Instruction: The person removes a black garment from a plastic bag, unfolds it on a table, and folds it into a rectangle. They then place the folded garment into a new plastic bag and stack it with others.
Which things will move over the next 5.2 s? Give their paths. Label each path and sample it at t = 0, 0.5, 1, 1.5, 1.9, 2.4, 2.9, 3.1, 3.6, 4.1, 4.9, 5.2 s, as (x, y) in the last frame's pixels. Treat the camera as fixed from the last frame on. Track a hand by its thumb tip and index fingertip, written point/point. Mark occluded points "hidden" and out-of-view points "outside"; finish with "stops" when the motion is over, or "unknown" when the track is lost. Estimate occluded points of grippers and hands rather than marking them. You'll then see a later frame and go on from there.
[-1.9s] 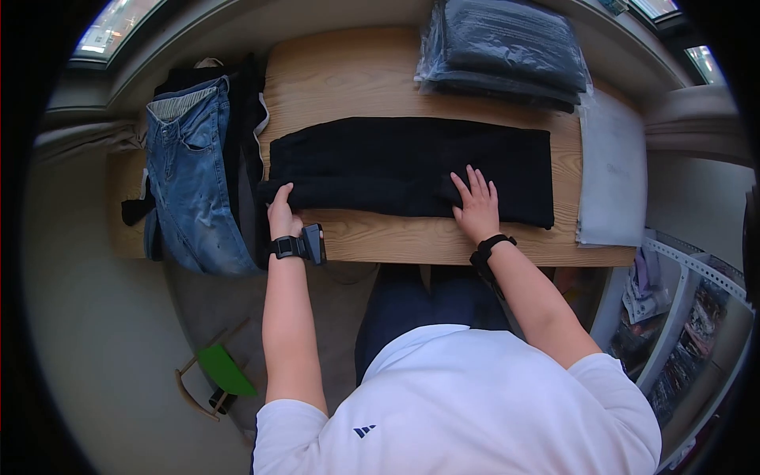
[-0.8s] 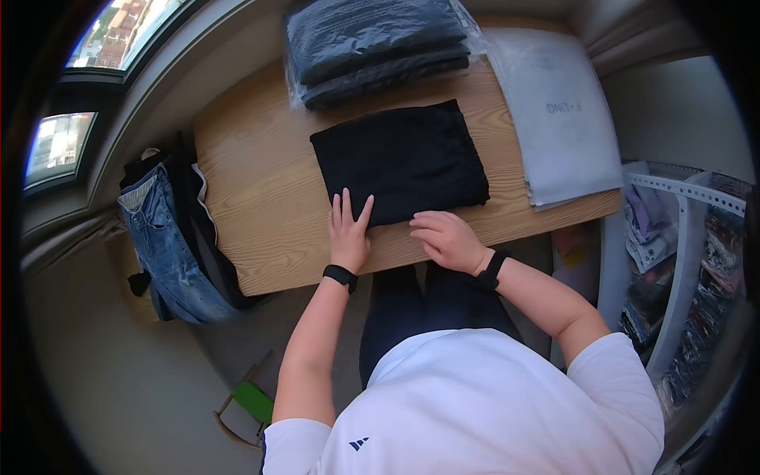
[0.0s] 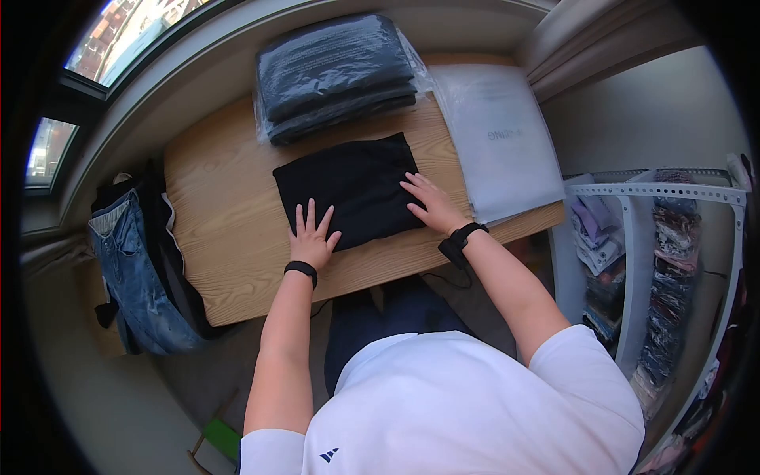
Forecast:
black pants: (350, 190) (350, 190) (350, 190) (350, 190) (350, 190) (353, 197) (358, 190) (358, 191) (348, 190) (276, 278) (280, 276) (272, 272)
clear plastic zip bag: (499, 140) (501, 138) (501, 138) (513, 150) (447, 201) (265, 223) (226, 253) (215, 254) (192, 263) stops
right hand: (411, 205)/(406, 183) (468, 188)/(479, 173) (480, 180)/(483, 183) (501, 196)/(499, 199) (431, 254)/(429, 252) (417, 205)/(427, 187) (393, 181)/(406, 181) (396, 182)/(402, 176) (397, 217)/(400, 168) (290, 256)/(292, 237) (301, 250)/(307, 236) (289, 259)/(299, 232)

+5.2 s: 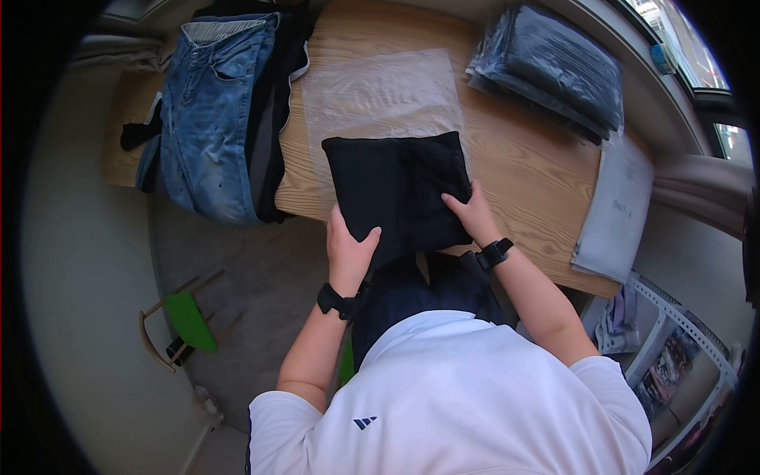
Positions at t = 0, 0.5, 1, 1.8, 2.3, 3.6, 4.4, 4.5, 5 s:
black pants: (400, 194) (421, 186) (427, 186) (527, 216) (516, 237) (420, 208) (420, 181) (419, 167) (419, 144)
clear plastic zip bag: (384, 126) (384, 126) (384, 126) (389, 116) (390, 106) (380, 109) (383, 134) (368, 130) (389, 114)
left hand: (376, 229)/(342, 198) (428, 240)/(399, 197) (444, 261)/(442, 212) (392, 192)/(394, 161) (385, 199)/(382, 189) (353, 178)/(372, 152) (404, 225)/(442, 205) (406, 238)/(445, 223) (396, 235)/(429, 229)
right hand: (444, 197)/(460, 177) (443, 210)/(437, 194) (436, 207)/(442, 189) (534, 243)/(540, 222) (520, 265)/(533, 242) (436, 225)/(436, 205) (429, 207)/(444, 182) (427, 201)/(442, 174) (417, 173)/(438, 163)

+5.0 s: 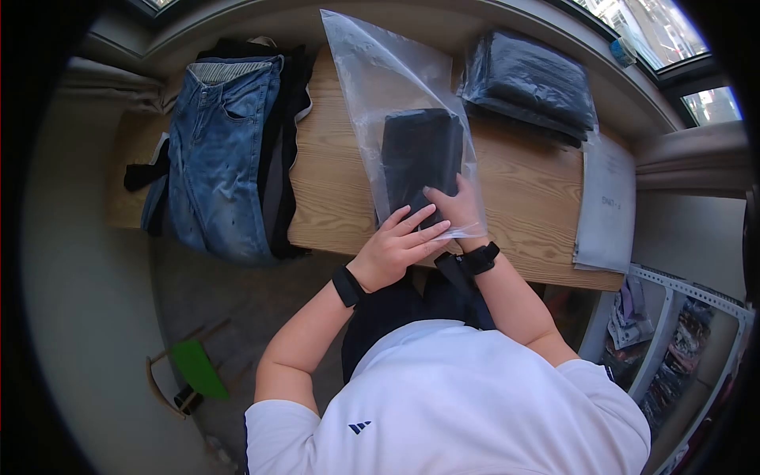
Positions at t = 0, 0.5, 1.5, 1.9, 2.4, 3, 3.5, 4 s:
black pants: (422, 169) (420, 171) (403, 181) (403, 181) (403, 184) (396, 190) (388, 149) (390, 157)
clear plastic zip bag: (406, 133) (388, 149) (393, 166) (392, 166) (407, 196) (390, 137) (396, 183) (401, 204)
left hand: (415, 246)/(444, 236) (399, 254)/(416, 242) (365, 260)/(351, 258) (362, 257)/(353, 251) (272, 192)/(275, 192) (130, 92)/(146, 91) (321, 259)/(318, 235) (333, 239)/(322, 229)
right hand: (425, 192)/(441, 183) (410, 181)/(434, 170) (478, 245)/(481, 233) (472, 216)/(473, 207) (535, 168)/(535, 178) (626, 57)/(612, 75) (497, 220)/(502, 221) (477, 222)/(483, 212)

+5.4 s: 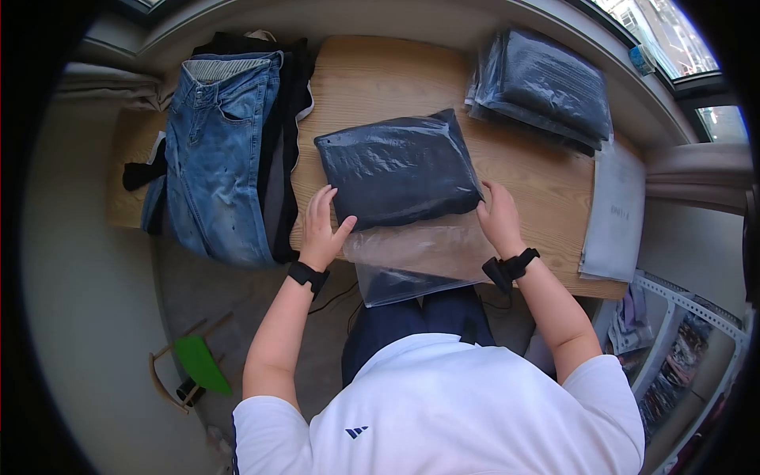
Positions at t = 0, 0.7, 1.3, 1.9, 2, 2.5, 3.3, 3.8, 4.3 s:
black pants: (399, 169) (394, 168) (394, 168) (394, 168) (398, 168) (400, 168) (480, 275) (444, 185) (444, 231)
clear plastic zip bag: (407, 208) (405, 200) (405, 200) (405, 200) (410, 203) (410, 208) (576, 374) (535, 288) (456, 265)
left hand: (354, 218)/(334, 195) (387, 196)/(389, 161) (374, 183)/(373, 148) (369, 182)/(366, 149) (354, 194)/(346, 165) (379, 284)/(377, 288) (215, 377)/(263, 391) (279, 308)/(307, 319) (394, 336)/(400, 346)
right hand: (477, 202)/(482, 185) (418, 179)/(410, 152) (421, 158)/(414, 133) (432, 162)/(425, 135) (457, 167)/(456, 140) (487, 268)/(487, 272) unknown

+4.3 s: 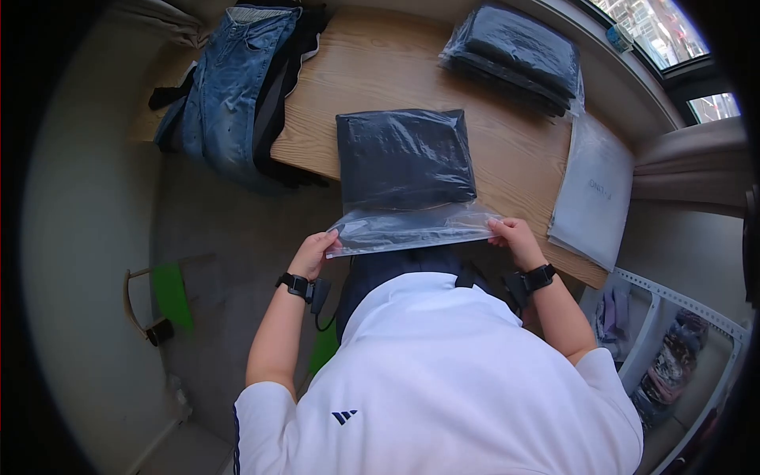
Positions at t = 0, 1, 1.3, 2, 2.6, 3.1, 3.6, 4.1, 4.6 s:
black pants: (405, 158) (405, 139) stops
clear plastic zip bag: (408, 184) (405, 165) (403, 152) (407, 143) (404, 130) (405, 131) (405, 128) (403, 131) (395, 126)
left hand: (331, 227)/(336, 242) (344, 183)/(352, 203) (341, 164)/(349, 190) (344, 155)/(352, 180) (378, 152)/(375, 131) (391, 161)/(395, 130) (391, 162)/(395, 133) (391, 160)/(395, 131) (330, 133)/(330, 131)
right hand: (494, 219)/(490, 232) (471, 191)/(469, 200) (473, 168)/(468, 183) (478, 167)/(479, 181) (404, 147)/(406, 125) (418, 136)/(415, 117) (419, 138)/(415, 118) (436, 129)/(443, 109) (390, 127)/(391, 117)

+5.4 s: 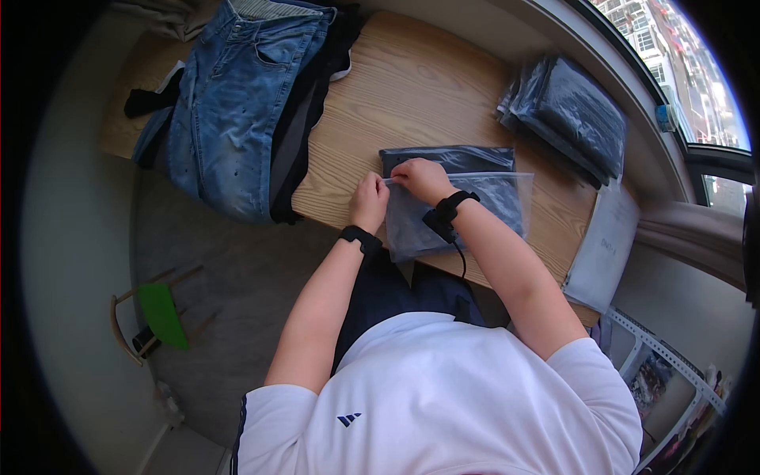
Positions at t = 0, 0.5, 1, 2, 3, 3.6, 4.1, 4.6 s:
black pants: (452, 192) (448, 196) (449, 193) (453, 194) (451, 174) (438, 201) (508, 195) (611, 128)
clear plastic zip bag: (456, 202) (450, 201) (457, 201) (463, 201) (463, 175) (450, 204) (535, 200) (631, 134)
left hand: (382, 182)/(377, 182) (380, 180)/(376, 180) (378, 182)/(376, 177) (400, 236)/(424, 216) (388, 185)/(387, 163) (391, 215)/(385, 187) (462, 202)/(452, 164) (588, 114)/(577, 78)
right hand: (397, 179)/(395, 177) (495, 173)/(495, 171) (538, 181)/(539, 175) (524, 232)/(530, 216) (500, 210)/(506, 197) (489, 238)/(494, 223) (564, 250)/(571, 231) (656, 186)/(660, 177)

